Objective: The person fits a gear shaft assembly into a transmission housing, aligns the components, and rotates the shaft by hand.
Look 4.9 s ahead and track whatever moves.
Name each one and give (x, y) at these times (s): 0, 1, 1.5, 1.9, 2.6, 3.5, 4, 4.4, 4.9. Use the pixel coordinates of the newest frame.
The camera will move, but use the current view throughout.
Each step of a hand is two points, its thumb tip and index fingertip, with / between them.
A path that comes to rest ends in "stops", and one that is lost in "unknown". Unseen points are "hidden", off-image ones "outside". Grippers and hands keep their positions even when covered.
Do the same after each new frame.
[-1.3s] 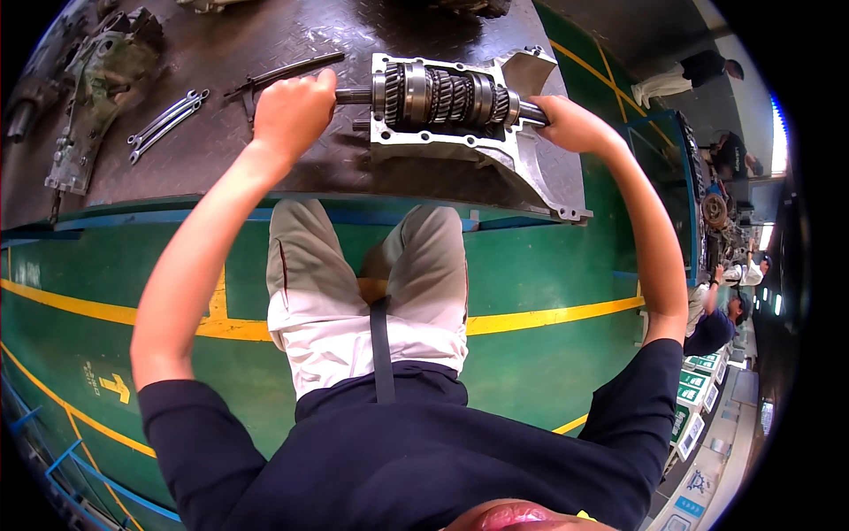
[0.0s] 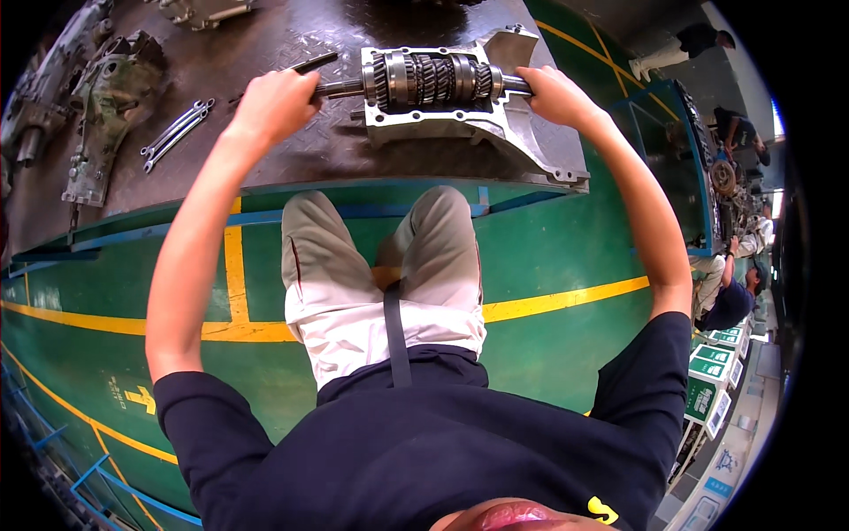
left hand: (313, 101)/(300, 92) (325, 96)/(308, 91) (326, 93)/(309, 93) (322, 95)/(311, 93) (319, 97)/(309, 93) (319, 99)/(306, 97) (327, 100)/(313, 96) (329, 90)/(317, 90) (331, 86)/(327, 93)
right hand: (536, 95)/(519, 76) (526, 100)/(508, 75) (530, 96)/(516, 79) (527, 91)/(518, 74) (522, 91)/(519, 65) (524, 86)/(521, 60) (532, 92)/(519, 66) (535, 106)/(505, 76) (424, 95)/(400, 43)

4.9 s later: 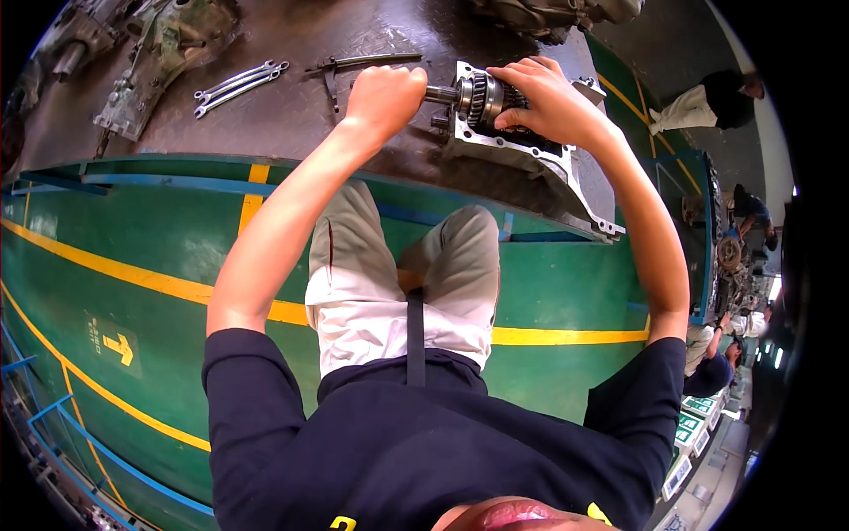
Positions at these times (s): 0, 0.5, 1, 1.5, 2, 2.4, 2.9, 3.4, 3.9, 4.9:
steel gear shaft assembly: (517, 109) (515, 109) (507, 108) (503, 109) (504, 108) (505, 110) (505, 111) (504, 110) (500, 107) (509, 112)
left hand: (410, 86)/(404, 92) (411, 89)/(402, 84) (404, 107)/(381, 100) (400, 103)/(381, 92) (402, 95)/(391, 88) (399, 92)/(389, 87) (396, 115)/(373, 111) (399, 87)/(394, 85) (397, 94)/(383, 94) (411, 101)/(407, 88)
right hand: (500, 121)/(489, 67) (493, 110)/(491, 71) (604, 160)/(588, 130) (582, 147)/(582, 135) (578, 144)/(588, 130) (576, 144)/(588, 133) (584, 165)/(585, 148) (580, 144)/(587, 139) (573, 145)/(579, 136) (583, 140)/(588, 135)

